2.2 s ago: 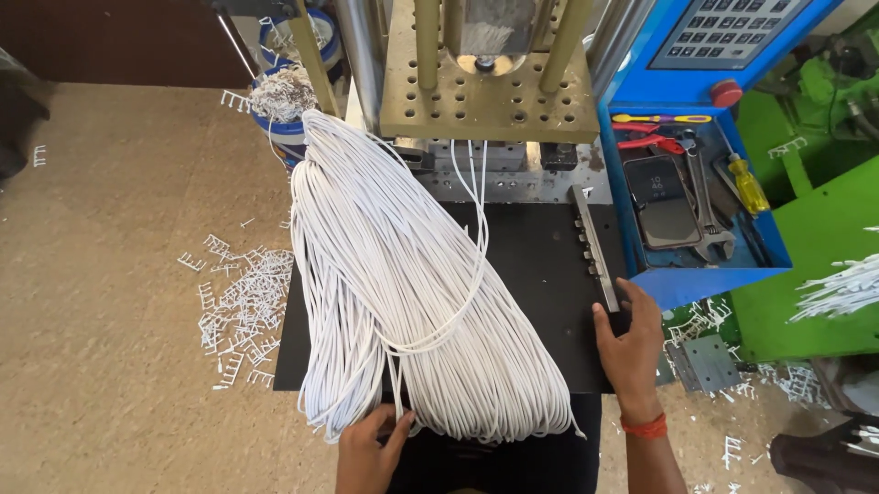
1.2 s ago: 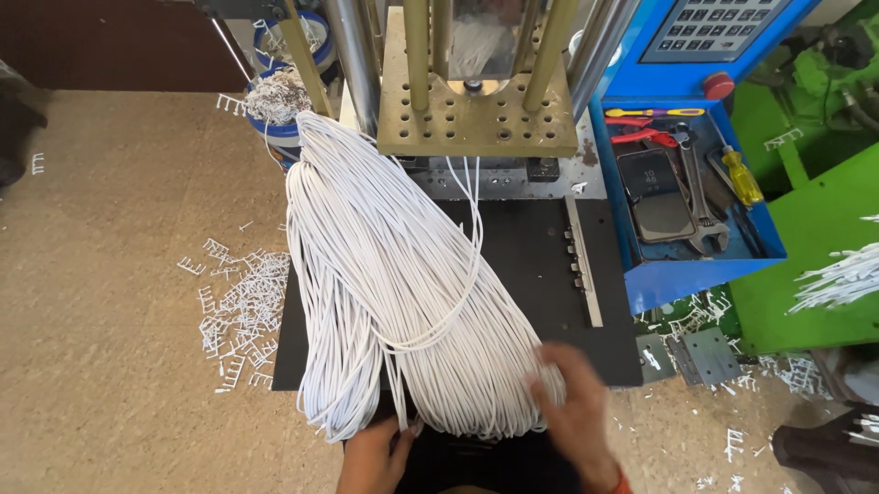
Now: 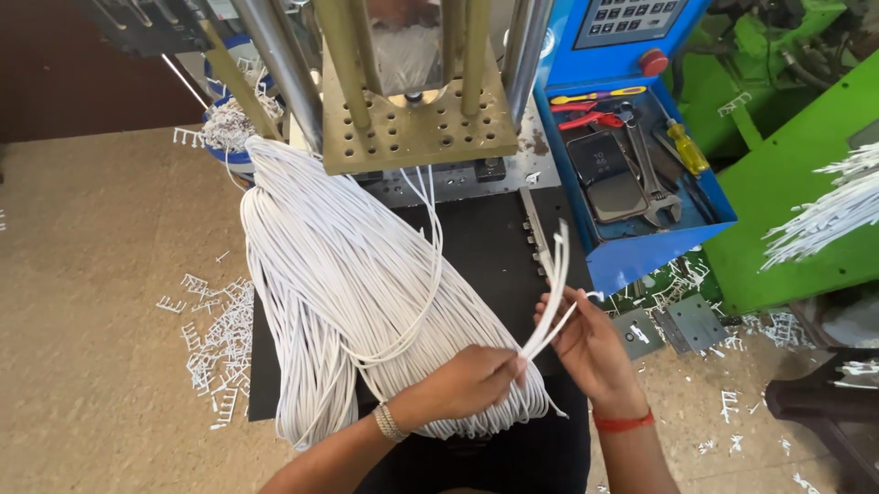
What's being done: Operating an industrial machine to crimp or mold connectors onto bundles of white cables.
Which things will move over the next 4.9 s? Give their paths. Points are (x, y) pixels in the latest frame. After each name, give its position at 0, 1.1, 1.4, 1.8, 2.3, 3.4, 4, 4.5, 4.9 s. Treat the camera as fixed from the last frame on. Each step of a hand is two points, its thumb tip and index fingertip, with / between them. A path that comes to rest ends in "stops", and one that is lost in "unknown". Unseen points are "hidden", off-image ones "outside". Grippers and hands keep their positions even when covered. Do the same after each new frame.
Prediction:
slotted metal fixture bar: (538, 244) (544, 237) (546, 221) (532, 245) (534, 249) stops
three white cables with connectors: (526, 353) (497, 373) (498, 371) (513, 374) (518, 380) (509, 371) (493, 384) (482, 361) (478, 345)
left hand: (521, 359)/(515, 389) (488, 216)/(491, 208) (486, 221)/(491, 216) (506, 212)/(505, 216) (566, 229)/(565, 227) (580, 243)/(563, 233) (537, 239)/(534, 239) (545, 226)/(526, 217) (416, 188)/(420, 195)
right hand: (583, 297)/(557, 288) (573, 284)/(567, 271) (569, 270)/(572, 252) (577, 289)/(555, 289) (560, 298)/(542, 285) (565, 291)/(546, 293) (592, 287)/(557, 292) (614, 340)/(588, 359) (638, 265)/(629, 276)

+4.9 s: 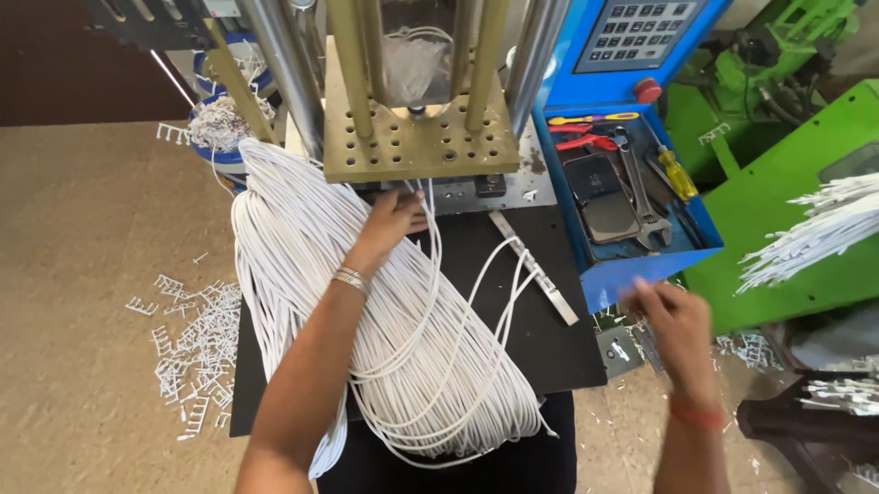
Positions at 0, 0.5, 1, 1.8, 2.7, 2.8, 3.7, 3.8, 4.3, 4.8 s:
three white cables with connectors: (429, 309) (430, 312) (430, 309) (427, 310) (426, 311) (426, 311) (425, 308) (425, 307) (431, 307) (469, 334)
left hand: (423, 197)/(425, 204) (428, 203)/(434, 203) (428, 203)/(439, 206) (427, 202)/(440, 211) (429, 203)/(440, 214) (429, 202)/(440, 215) (430, 200)/(440, 215) (429, 201)/(440, 216) (440, 206)/(446, 224) (400, 183)/(414, 194)
right hand: (640, 284)/(630, 294) (525, 203)/(520, 205) (524, 203)/(521, 204) (523, 203)/(521, 204) (524, 203)/(521, 203) (523, 204)/(522, 203) (513, 180)/(510, 147) (494, 162)/(490, 130) (450, 131)/(446, 106) (492, 163)/(493, 156)

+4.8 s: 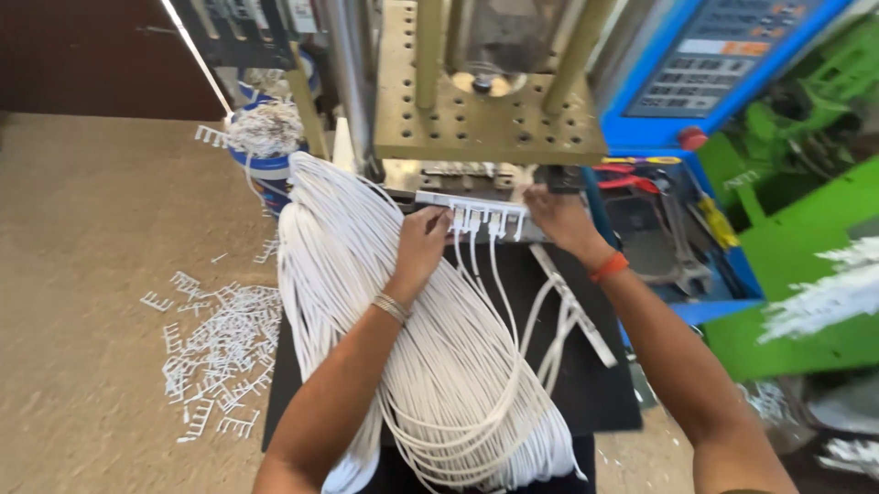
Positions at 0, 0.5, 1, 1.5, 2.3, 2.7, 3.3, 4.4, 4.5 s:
slotted metal fixture bar: (573, 305) (573, 305) (573, 305) (573, 305) (563, 283) (516, 196) hidden hidden hidden
slotted metal fixture bar: (474, 203) (509, 224) (485, 231) (568, 280) (573, 270) (573, 270) (573, 270) hidden hidden
three white cables with connectors: (511, 360) (505, 371) (446, 367) (299, 472) hidden hidden hidden hidden hidden
three white cables with connectors: (540, 377) (540, 377) (540, 377) (540, 377) (523, 384) (471, 347) (464, 301) (478, 307) (474, 310)
white comb-shaped plastic runner: (483, 218) (315, 231) hidden hidden hidden hidden hidden hidden hidden
left hand: (445, 204)/(456, 215) (275, 248)/(256, 245) (452, 348)/(459, 359) (217, 463)/(218, 477) (528, 339)/(511, 318) (477, 325)/(486, 361) (477, 225)/(482, 257) (445, 168)/(436, 178) (448, 166)/(442, 162)
right hand: (534, 191)/(534, 184) (547, 224)/(563, 263) (529, 249)/(556, 274) (588, 298)/(602, 304) (604, 312)/(605, 303) (567, 211)/(565, 201) (495, 125)/(493, 107) (452, 158)/(453, 145) (459, 159)/(459, 146)

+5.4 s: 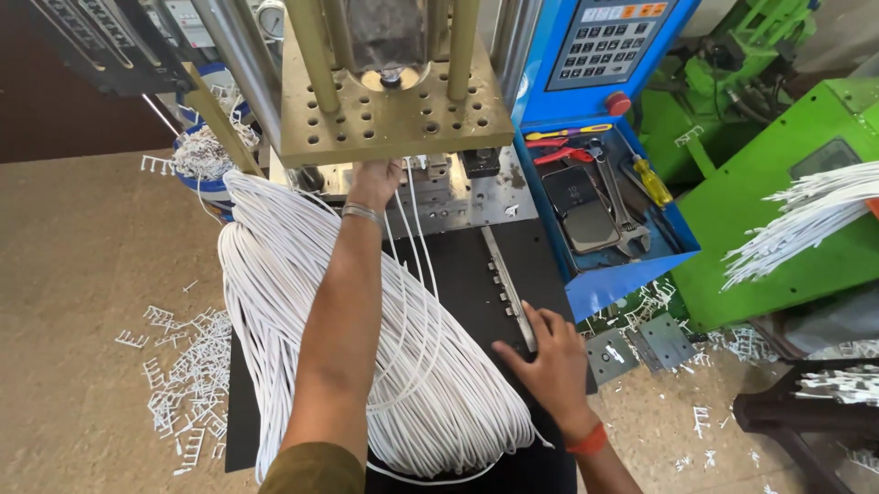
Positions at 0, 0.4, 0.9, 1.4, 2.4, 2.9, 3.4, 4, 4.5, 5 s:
slotted metal fixture bar: (510, 288) (514, 288) (511, 299) (509, 302) (514, 306) (514, 306) (514, 306) (522, 305) (520, 304) (523, 313)
three white cables with connectors: hidden hidden (357, 441) (361, 449) (416, 483) (537, 413) (545, 426) (514, 446) (512, 443) (508, 434)
left hand: (384, 137)/(378, 134) (386, 147)/(383, 143) outside (373, 462)/(368, 467) (386, 455)/(405, 465) (533, 447)/(522, 398) (523, 455)/(507, 459) (499, 269)/(500, 267) (492, 269)/(491, 270) (553, 271)/(564, 260)
right hand: (501, 344)/(528, 305) (530, 329)/(534, 304) (530, 333)/(534, 315) (531, 336)/(534, 323) (453, 493)/(437, 438) (552, 422)/(542, 394) (605, 339)/(582, 332) (571, 348)/(546, 339) (570, 346)/(542, 331) (564, 346)/(543, 322)

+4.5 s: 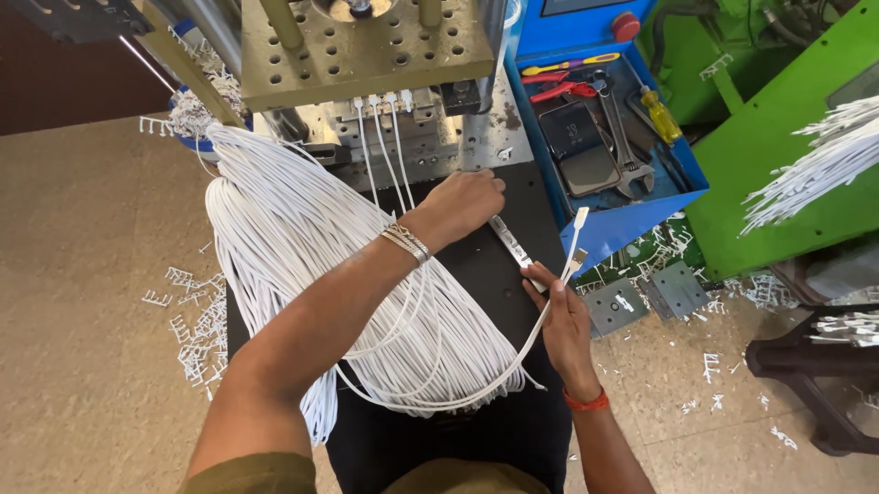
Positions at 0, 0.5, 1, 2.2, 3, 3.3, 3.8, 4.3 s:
three white cables with connectors: (501, 377) (493, 366) (473, 375) (446, 369) (462, 333) (464, 335) (462, 348) (475, 341)
left hand: (482, 206)/(481, 208) (539, 200)/(551, 188) (501, 221)/(499, 222) (508, 236)/(505, 239) (362, 82)/(356, 77) (366, 81)/(361, 75) (361, 92)/(358, 82) (316, 411)/(333, 394)
right hand: (561, 281)/(534, 268) (553, 280)/(534, 259) (560, 279)/(532, 265) (546, 281)/(521, 279) (517, 277)/(520, 268) (517, 279)/(519, 272) (517, 285)/(518, 277) (526, 294)/(528, 280)

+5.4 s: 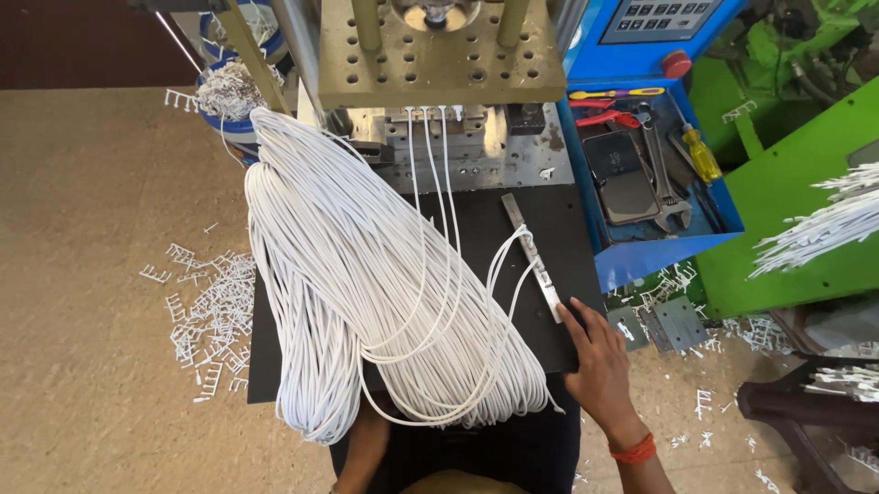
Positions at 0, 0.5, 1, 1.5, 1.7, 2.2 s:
left hand: (372, 394)/(376, 386) (400, 365)/(398, 380) (422, 171)/(402, 195) (433, 182)/(402, 204) (437, 191)/(409, 207) (448, 191)/(427, 183)
right hand: (579, 365)/(561, 305) (556, 323)/(569, 279) (589, 164)/(590, 153) (558, 126)/(562, 110) stops

